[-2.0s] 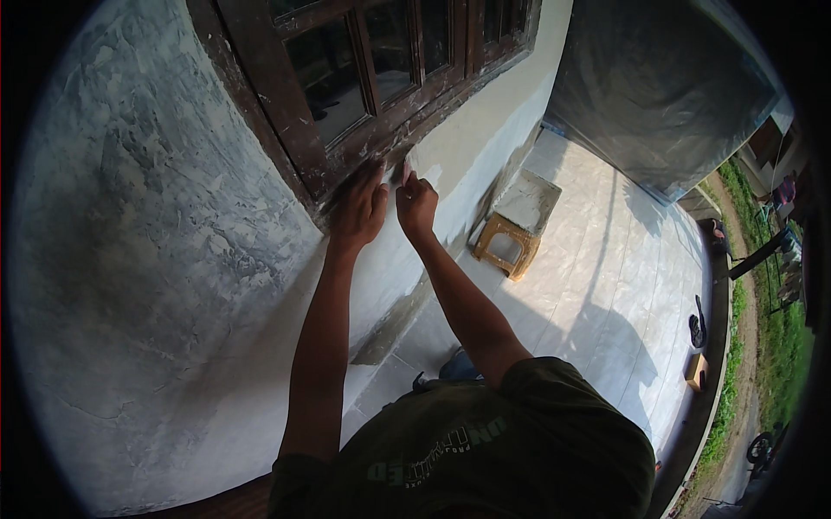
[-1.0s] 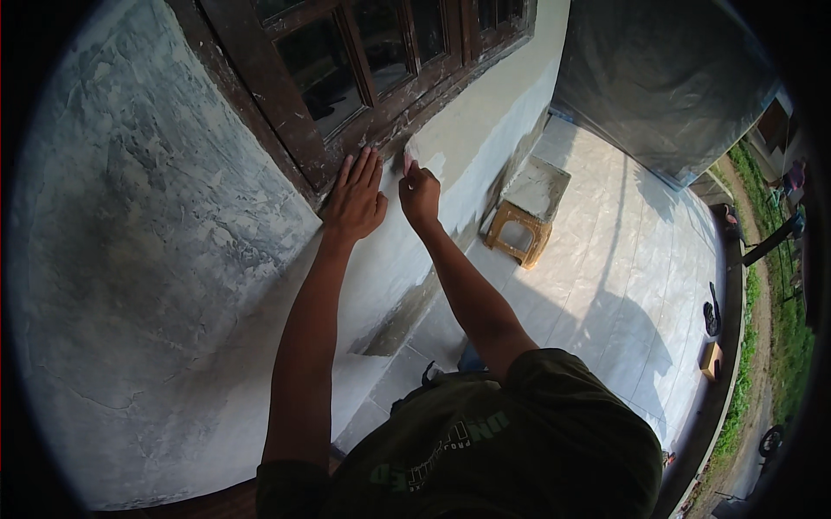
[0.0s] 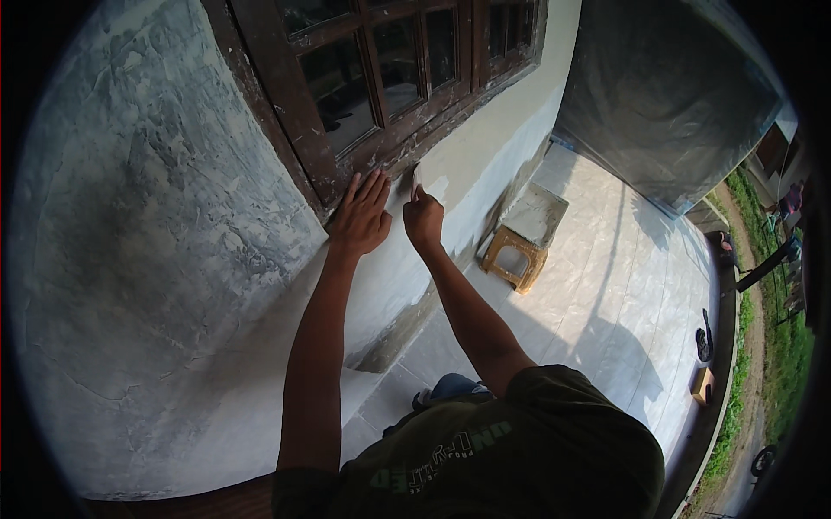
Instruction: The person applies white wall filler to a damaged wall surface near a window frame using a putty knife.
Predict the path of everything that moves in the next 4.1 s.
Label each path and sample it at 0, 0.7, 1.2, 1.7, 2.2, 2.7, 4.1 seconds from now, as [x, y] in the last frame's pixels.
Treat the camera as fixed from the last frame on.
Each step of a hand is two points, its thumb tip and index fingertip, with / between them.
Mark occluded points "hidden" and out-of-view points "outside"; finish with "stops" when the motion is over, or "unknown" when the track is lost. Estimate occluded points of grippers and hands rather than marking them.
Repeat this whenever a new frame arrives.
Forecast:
pink plastic putty scraper: [417, 179] [393, 214] [398, 217] [392, 211] [401, 204] [401, 210] [402, 215]
right hand: [413, 206]/[414, 199] [397, 231]/[398, 218] [399, 237]/[400, 224] [398, 230]/[400, 210] [400, 231]/[403, 211] [399, 233]/[403, 212] [399, 240]/[403, 216]

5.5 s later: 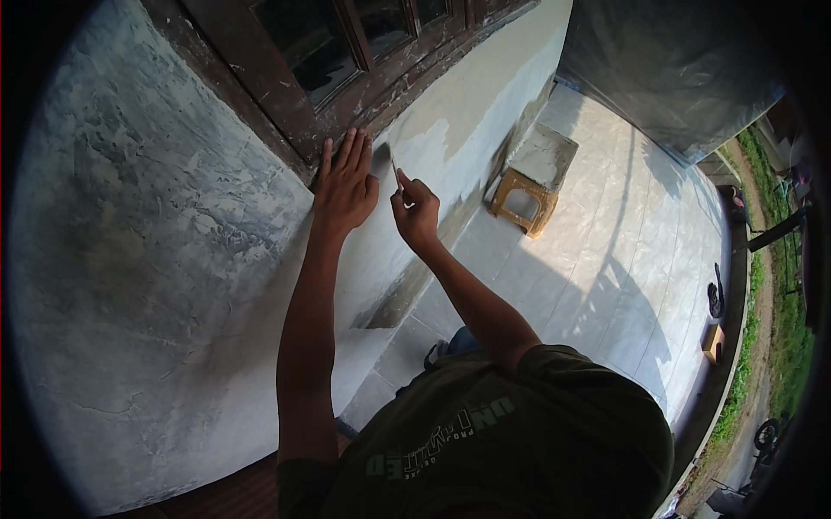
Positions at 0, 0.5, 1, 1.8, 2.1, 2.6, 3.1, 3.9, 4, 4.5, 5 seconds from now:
pink plastic putty scraper: [395, 169] [389, 173] [386, 180] [424, 135] [391, 182] [398, 173] [421, 147] [397, 158] [385, 186] [395, 177] [404, 167]
right hand: [400, 192]/[401, 166] [393, 196]/[397, 167] [387, 205]/[392, 176] [408, 161]/[420, 136] [389, 202]/[396, 174] [394, 197]/[401, 169] [409, 173]/[421, 147] [389, 187]/[397, 156] [386, 205]/[394, 173] [392, 204]/[399, 172] [398, 194]/[408, 164]

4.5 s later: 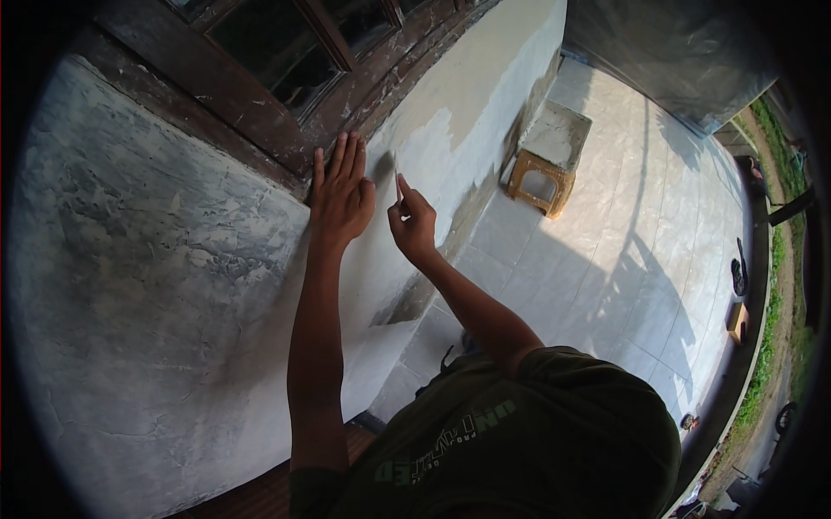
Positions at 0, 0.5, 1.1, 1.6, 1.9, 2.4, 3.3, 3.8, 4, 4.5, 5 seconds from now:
pink plastic putty scraper: [397, 175] [406, 165] [419, 132] [404, 133] [407, 161] [402, 165] [383, 190] [396, 172] [397, 127] [397, 133] [383, 152]
right hand: [398, 203]/[401, 169] [402, 193]/[409, 161] [404, 160]/[415, 132] [392, 163]/[403, 133] [398, 189]/[409, 156] [399, 194]/[404, 162] [387, 213]/[390, 181] [394, 197]/[400, 167] [394, 163]/[403, 131] [390, 167]/[398, 139] [380, 181]/[388, 151]

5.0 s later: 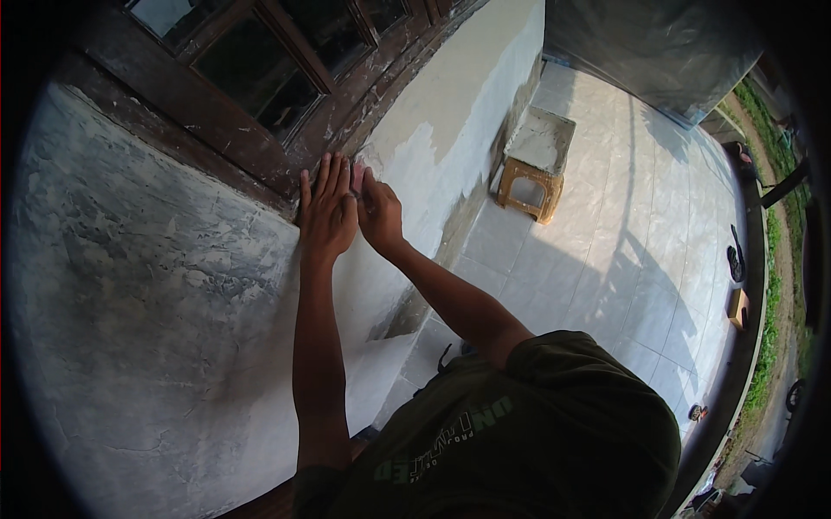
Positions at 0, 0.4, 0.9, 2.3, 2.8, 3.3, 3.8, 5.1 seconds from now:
pink plastic putty scraper: [362, 173] [439, 210] [506, 147] [514, 162] [506, 160] [513, 127] [501, 147] [406, 175]
left hand: [342, 195]/[340, 158] [345, 185]/[342, 154] [455, 125]/[453, 106] [498, 159]/[498, 162] [498, 159]/[496, 159] [495, 139]/[491, 132] [471, 152]/[465, 136] [391, 192]/[390, 158]
right hand: [361, 201]/[367, 171] [442, 218]/[436, 218] [512, 154]/[506, 151] [516, 165]/[519, 169] [511, 159]/[509, 161] [521, 130]/[515, 126] [510, 154]/[503, 146] [410, 188]/[413, 168]

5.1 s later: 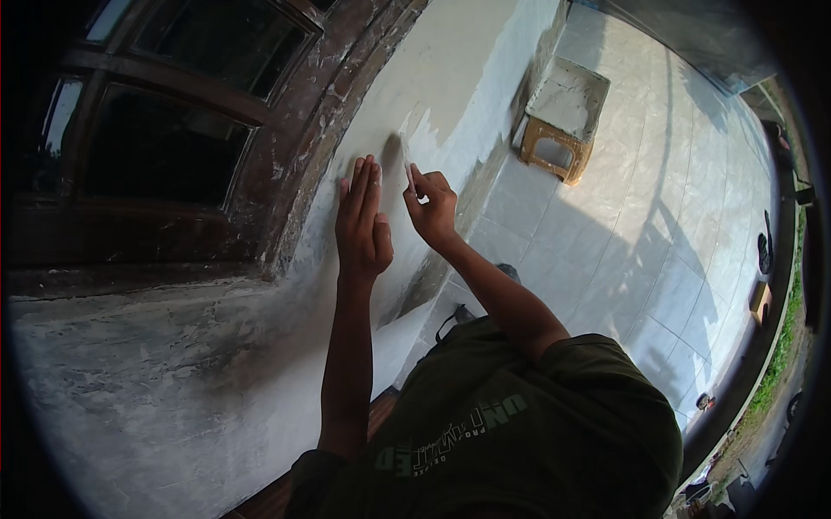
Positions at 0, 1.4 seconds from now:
pink plastic putty scraper: [408, 166] [391, 175]
left hand: [381, 213]/[379, 166] [357, 180]/[354, 136]
right hand: [414, 181]/[415, 158] [392, 201]/[395, 177]

